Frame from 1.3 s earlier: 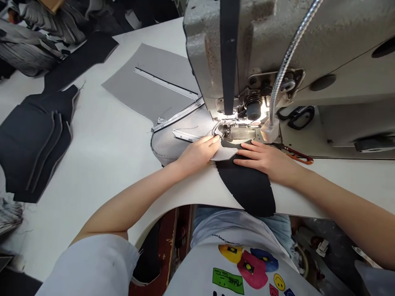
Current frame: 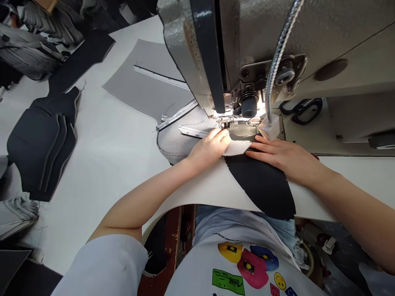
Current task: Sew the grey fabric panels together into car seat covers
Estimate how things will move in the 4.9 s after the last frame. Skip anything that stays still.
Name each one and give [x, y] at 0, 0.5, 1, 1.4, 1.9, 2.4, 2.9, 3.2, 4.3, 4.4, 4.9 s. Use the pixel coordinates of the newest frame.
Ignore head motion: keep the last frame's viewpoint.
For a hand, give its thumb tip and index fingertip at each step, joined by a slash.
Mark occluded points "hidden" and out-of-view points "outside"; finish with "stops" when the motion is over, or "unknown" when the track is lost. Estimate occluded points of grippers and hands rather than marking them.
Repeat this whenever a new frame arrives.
curved black fabric piece: [260, 181] [259, 181] [262, 179] [238, 188] [204, 174] [211, 180] [215, 172] [212, 160] [187, 148] [186, 147] [182, 133]
partly sewn grey and black seat cover: [170, 107] [170, 106] [171, 108] [172, 106] [172, 95] [175, 96] [178, 98] [182, 100] [184, 102] [184, 102] [182, 95]
left hand: [218, 142]/[228, 140] [217, 144]/[227, 143] [216, 146]/[227, 145] [221, 147]/[229, 144] [220, 136]/[229, 136] [214, 149]/[221, 146] [215, 142]/[223, 133] [214, 139]/[221, 129] [216, 142]/[225, 134] [216, 145]/[222, 144] [212, 137]/[218, 137]
right hand: [266, 156]/[245, 154] [266, 157]/[244, 155] [268, 158]/[247, 154] [244, 170]/[230, 167] [214, 171]/[204, 159] [227, 169]/[217, 165] [235, 158]/[237, 164] [228, 159]/[225, 156] [217, 172]/[211, 160] [216, 172]/[211, 162] [199, 171]/[203, 153]

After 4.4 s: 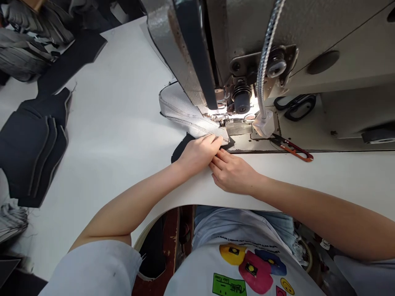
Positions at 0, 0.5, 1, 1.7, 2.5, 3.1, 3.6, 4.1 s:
curved black fabric piece: [182, 147] [177, 133] [174, 133] [175, 133] [177, 135] [176, 132] [175, 130] hidden
partly sewn grey and black seat cover: [178, 101] [176, 95] [176, 94] [177, 94] [177, 87] [179, 86] [180, 82] [178, 80]
left hand: [212, 144]/[219, 143] [208, 136]/[215, 136] [208, 133]/[216, 134] [209, 135]/[212, 138] [212, 130]/[219, 130] [209, 129]/[219, 129] [215, 127]/[219, 129] [205, 125]/[208, 116]
right hand: [213, 172]/[208, 162] [195, 172]/[199, 153] [197, 166]/[198, 149] [194, 171]/[199, 151] [234, 136]/[225, 128] [229, 138]/[225, 128] [232, 138]/[228, 132] [231, 142]/[226, 136]

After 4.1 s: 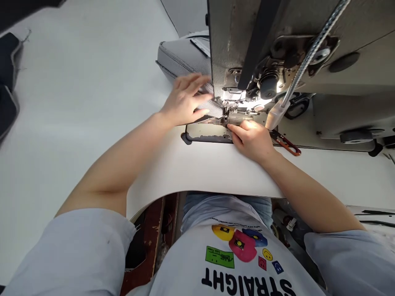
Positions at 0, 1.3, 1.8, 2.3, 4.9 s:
curved black fabric piece: hidden [170, 158] [243, 98] hidden hidden
partly sewn grey and black seat cover: [186, 56] [138, 83] [115, 95] outside hidden
left hand: [208, 111]/[211, 102] [127, 141]/[136, 119] [77, 113]/[87, 107] unknown
right hand: [234, 131]/[227, 126] [235, 135]/[229, 129] [238, 137]/[230, 133] [236, 137]/[228, 131] [121, 205]/[85, 206]

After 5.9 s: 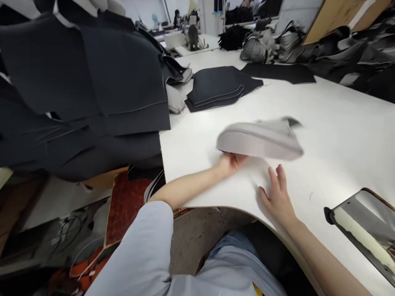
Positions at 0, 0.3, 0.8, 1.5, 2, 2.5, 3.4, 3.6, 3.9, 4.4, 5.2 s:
black side panel with curved grey section: [260, 141] [307, 147] [265, 152] [268, 158] [298, 212] [306, 219] outside outside outside outside outside
large grey and black panel with white strips: [219, 83] [219, 83] [219, 83] [232, 98] [227, 104] [235, 108] [267, 185] [272, 186] [271, 186] [281, 192] [295, 198]
left hand: [231, 146]/[239, 147] [273, 171]/[273, 177] [204, 101]/[200, 97] [254, 130]/[250, 123] [235, 147]/[242, 136] [348, 124]/[314, 127] [362, 234]/[361, 228] [360, 243]/[372, 234] [380, 245]/[379, 234] [386, 253]/[391, 244] outside
right hand: [261, 187]/[271, 168] [286, 170]/[278, 155] [280, 168]/[271, 153] [276, 174]/[269, 162] [324, 232]/[308, 208] [327, 238]/[316, 211] [330, 263]/[315, 248] [331, 274]/[321, 259] [323, 293]/[314, 273] [332, 283]/[324, 265] [340, 291]/[328, 277]

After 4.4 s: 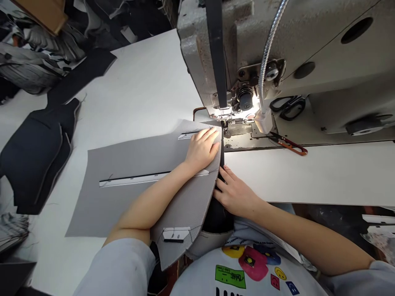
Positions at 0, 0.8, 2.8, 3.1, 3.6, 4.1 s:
black side panel with curved grey section: [217, 215] [221, 213] [254, 182] [248, 233] [246, 249] [246, 249]
large grey and black panel with white strips: [151, 185] [156, 181] [218, 130] [190, 152] [155, 210] [175, 196]
long white strip with black edge: hidden hidden outside outside [303, 195] [253, 211]
left hand: [217, 142]/[218, 132] [222, 141]/[226, 130] [220, 148]/[236, 132] [225, 142]/[232, 126] [237, 160]/[239, 156] [258, 197]/[247, 201]
right hand: [215, 193]/[209, 188] [219, 192]/[215, 190] outside outside [268, 214]/[257, 217] [238, 242]/[229, 243]

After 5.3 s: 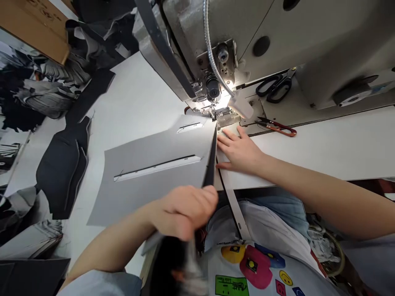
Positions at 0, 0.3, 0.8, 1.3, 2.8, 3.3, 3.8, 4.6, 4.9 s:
black side panel with curved grey section: [191, 238] [212, 229] [208, 221] [207, 222] [225, 198] [219, 193] [219, 183] [218, 186] [219, 188]
large grey and black panel with white strips: [157, 174] [158, 173] [159, 171] [157, 169] [163, 160] [160, 150] [161, 147] stops
left hand: [210, 197]/[205, 179] [216, 154]/[211, 128] [205, 143]/[217, 124] [206, 144]/[214, 123] [211, 137]/[217, 121] [208, 147]/[213, 129] [213, 141]/[213, 129] [218, 148]/[213, 128] [209, 160]/[212, 135]
right hand: [218, 164]/[215, 142] [221, 165]/[217, 144] [217, 164]/[214, 144] [215, 165]/[214, 144] [222, 178]/[210, 169] [223, 181]/[207, 177] [230, 174]/[210, 169] [231, 180]/[215, 176] [232, 180]/[217, 177]

